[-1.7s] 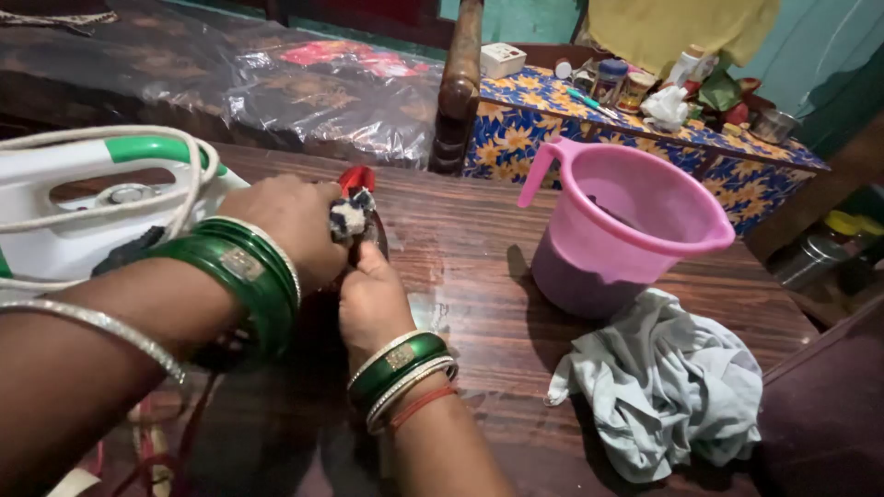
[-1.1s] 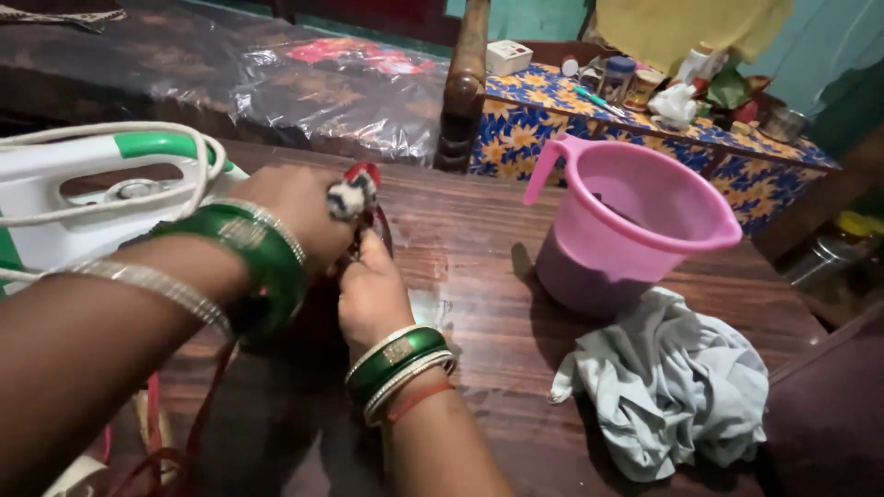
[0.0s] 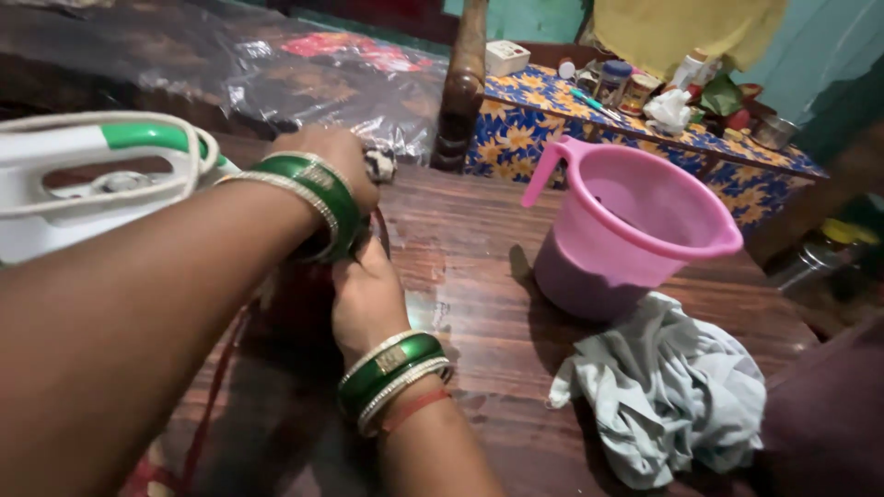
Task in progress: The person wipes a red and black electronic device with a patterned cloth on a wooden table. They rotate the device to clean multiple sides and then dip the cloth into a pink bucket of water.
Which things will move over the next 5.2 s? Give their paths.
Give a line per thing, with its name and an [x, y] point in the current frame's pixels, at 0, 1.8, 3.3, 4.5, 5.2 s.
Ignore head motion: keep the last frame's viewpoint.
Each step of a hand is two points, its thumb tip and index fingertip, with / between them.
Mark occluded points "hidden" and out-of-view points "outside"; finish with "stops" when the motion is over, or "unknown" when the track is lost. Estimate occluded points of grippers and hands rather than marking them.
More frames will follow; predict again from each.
red and black iron: [315, 283] [306, 279] [316, 219] [328, 208] [326, 276]
leopard-print cloth: [377, 164] [366, 160] [377, 203] [387, 200] [322, 166]
left hand: [367, 193]/[346, 171] [383, 68]/[391, 49] [354, 189]/[328, 194] [361, 194]/[332, 193] [342, 207]/[329, 211]
right hand: [335, 253]/[330, 206] [396, 145]/[379, 124] [371, 204]/[388, 200] [384, 204]/[401, 199] [333, 164]/[348, 144]

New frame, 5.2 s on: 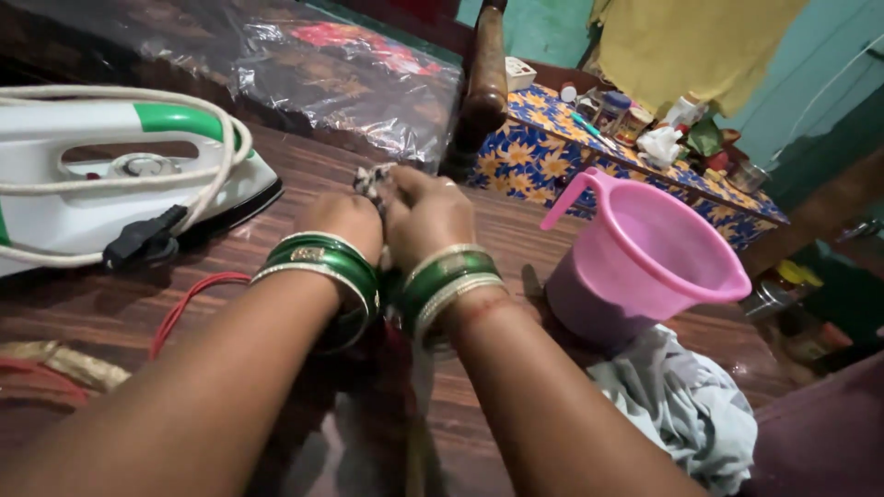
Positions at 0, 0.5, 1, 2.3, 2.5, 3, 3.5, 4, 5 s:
red and black iron: [384, 297] [387, 294] [374, 296] [406, 256] [418, 268] [393, 278] [338, 258] [420, 256] [420, 274]
leopard-print cloth: [373, 184] [374, 181] [373, 184] [447, 266] [470, 236] [480, 252] [414, 201] [436, 154] [413, 306]
left hand: [381, 223]/[362, 223] [366, 199]/[359, 215] [366, 208]/[362, 218] [388, 237]/[365, 246] [392, 255]/[364, 252] [347, 304]/[323, 277] [309, 191]/[321, 189] [376, 96]/[335, 150] [383, 153]/[380, 152]
right hand: [386, 183]/[399, 164] [392, 201]/[388, 175] [395, 210]/[390, 183] [457, 205]/[473, 213] [460, 167]/[488, 182] [438, 177]/[448, 189] [371, 175]/[451, 135] [440, 55]/[424, 42] [423, 249]/[431, 251]

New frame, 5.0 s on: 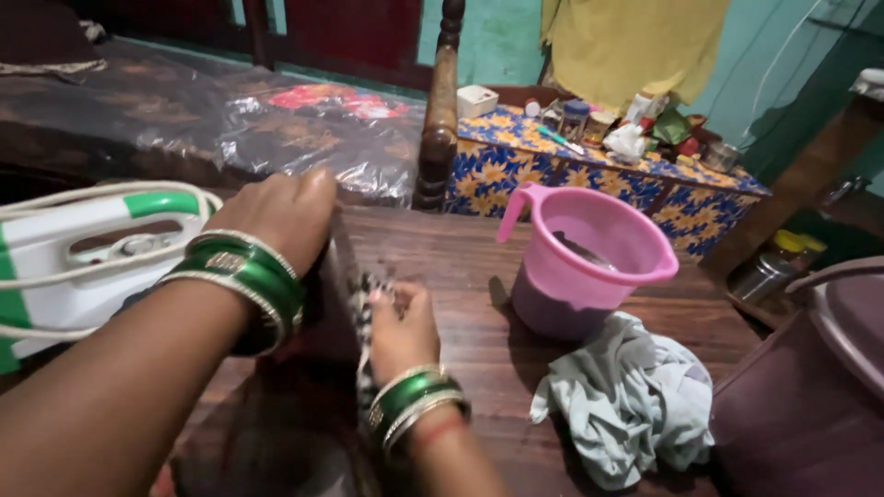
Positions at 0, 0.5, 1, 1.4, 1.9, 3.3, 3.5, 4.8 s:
red and black iron: [320, 297] [312, 276] [296, 266] [299, 266] [254, 270] [305, 236] [305, 225] [369, 302]
leopard-print cloth: [370, 324] [353, 310] [333, 297] [341, 295] [299, 257] [356, 274] [354, 262] [404, 364]
left hand: [309, 195]/[312, 193] [310, 188]/[309, 185] [307, 181]/[302, 186] [300, 184]/[299, 181] [304, 182]/[320, 221] [317, 216]/[304, 239] [276, 222]/[275, 250] [402, 234]/[377, 221]
right hand: [369, 272]/[382, 272] [361, 264]/[370, 272] [352, 251]/[380, 239] [349, 261]/[360, 270] [332, 240]/[342, 231] [280, 299]/[388, 243] [289, 289]/[386, 237] [439, 266]/[414, 269]

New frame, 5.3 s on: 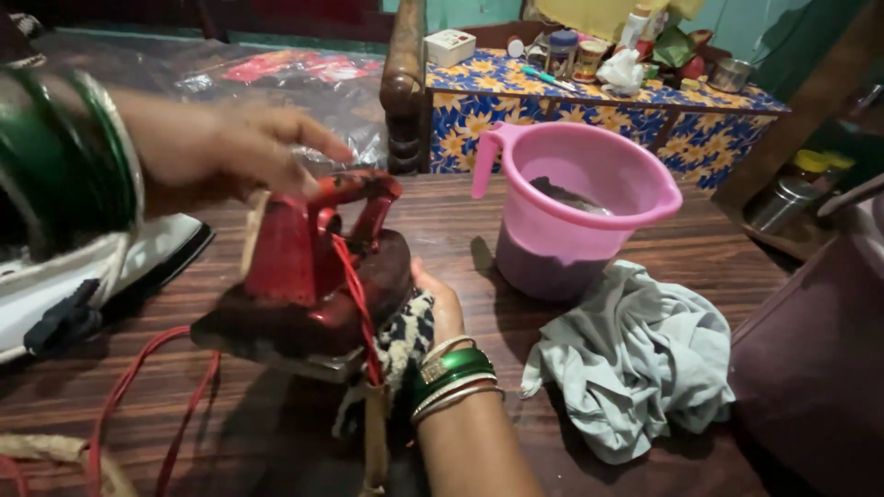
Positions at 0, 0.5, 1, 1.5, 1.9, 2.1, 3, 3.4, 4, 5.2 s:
red and black iron: [311, 283] [310, 272] [313, 211] [306, 226] [321, 251] [312, 230] [239, 217] [283, 191] [330, 236] [324, 327]
leopard-print cloth: [401, 338] [401, 342] [410, 254] [401, 259] [410, 296] [422, 264] [323, 214] [382, 177] [421, 258] [444, 333]
left hand: [340, 225]/[371, 194] [339, 200]/[352, 162] [304, 117]/[295, 141] [296, 133]/[274, 164] [334, 241]/[291, 164] [309, 188]/[264, 138] [187, 182]/[184, 192] [266, 233]/[227, 181] [279, 281]/[255, 194] [333, 355]/[364, 252]
right hand: [409, 242]/[369, 247] [426, 212]/[393, 224] [427, 187]/[393, 202] [422, 188]/[398, 203] [429, 231]/[415, 244] [434, 184]/[412, 202] [258, 131]/[275, 130] [321, 94]/[327, 98] [376, 175]/[378, 186] [403, 282]/[394, 274]

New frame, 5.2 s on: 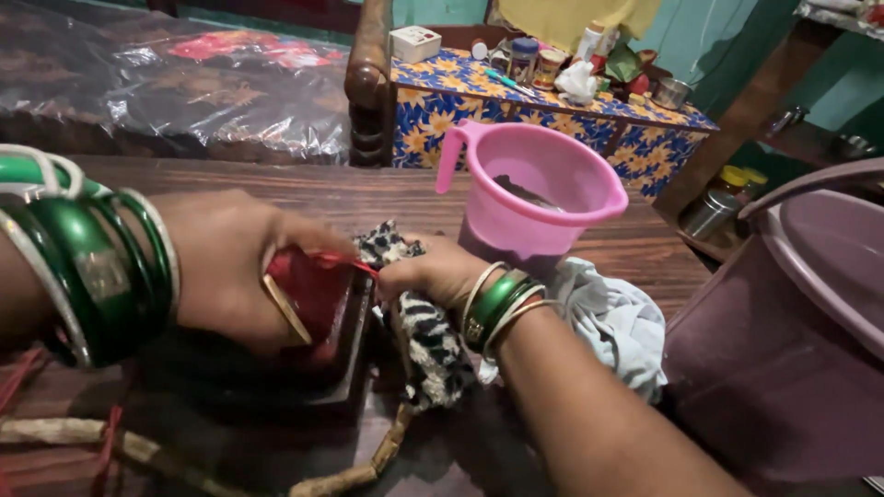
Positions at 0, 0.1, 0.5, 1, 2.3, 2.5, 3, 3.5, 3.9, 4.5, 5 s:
red and black iron: [311, 324] [316, 324] [306, 311] [219, 264] [157, 272] [156, 276] [165, 284] [156, 277] [152, 291] [138, 311] [159, 284]
leopard-print cloth: [421, 331] [425, 329] [435, 271] [454, 202] [364, 287] [309, 228] [348, 251] [377, 268] [386, 312] [360, 312] [365, 290]
left hand: [322, 351]/[349, 252] [322, 355]/[339, 279] [291, 313]/[320, 238] [181, 213]/[169, 167] [111, 209]/[56, 172] [122, 222]/[63, 184] [124, 228]/[60, 180] [124, 225]/[52, 184] [132, 235]/[46, 183] [146, 270]/[42, 205] [146, 245]/[34, 198]
right hand: [383, 282]/[373, 274] [383, 278]/[376, 269] [408, 226]/[395, 227] [463, 80]/[449, 97] [222, 141]/[258, 131] [182, 99]/[222, 90] [176, 112]/[219, 84] [179, 123]/[213, 83] [216, 161]/[233, 132] [164, 143]/[209, 114] [163, 128]/[205, 94]

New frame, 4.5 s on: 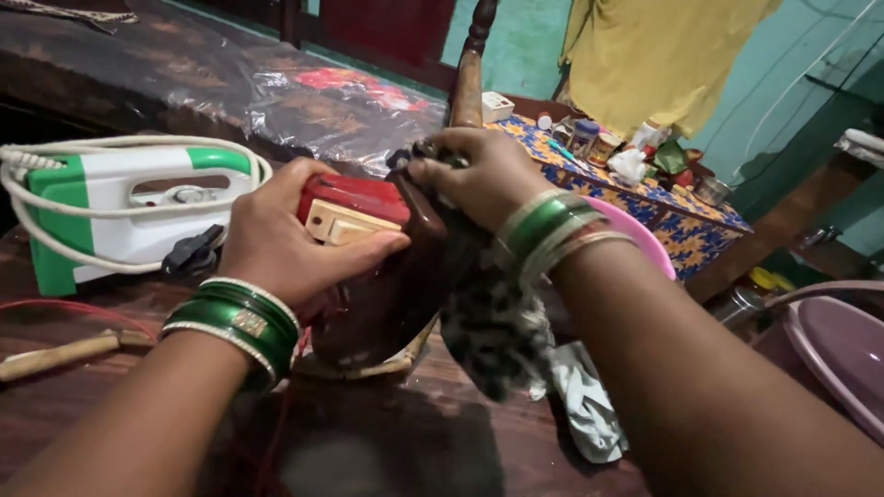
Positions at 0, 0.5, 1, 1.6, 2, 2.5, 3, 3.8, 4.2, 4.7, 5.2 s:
red and black iron: [376, 269] [380, 256] [370, 248] [398, 258] [408, 257] [411, 258] [404, 251] [394, 255] [413, 256] [415, 264] [409, 259]
leopard-print cloth: [490, 304] [485, 292] [574, 313] [403, 166] [427, 150] [523, 196] [470, 215] [485, 245] [438, 170] [445, 182] [431, 170]
left hand: [394, 246]/[339, 195] [387, 231]/[329, 189] [364, 215]/[306, 186] [401, 237]/[346, 192] [411, 239]/[361, 189] [419, 242]/[365, 195] [407, 242]/[355, 193] [394, 248]/[349, 196] [403, 242]/[351, 191] [413, 251]/[363, 196] [406, 250]/[361, 196]
right hand: [410, 173]/[423, 157] [401, 162]/[415, 142] [489, 147]/[481, 151] [435, 142]/[471, 97] [427, 169]/[427, 125] [567, 134]/[534, 140] [452, 169]/[453, 145] [454, 196]/[443, 196] [442, 155]/[431, 162] [451, 172]/[441, 176] [437, 159]/[428, 155]

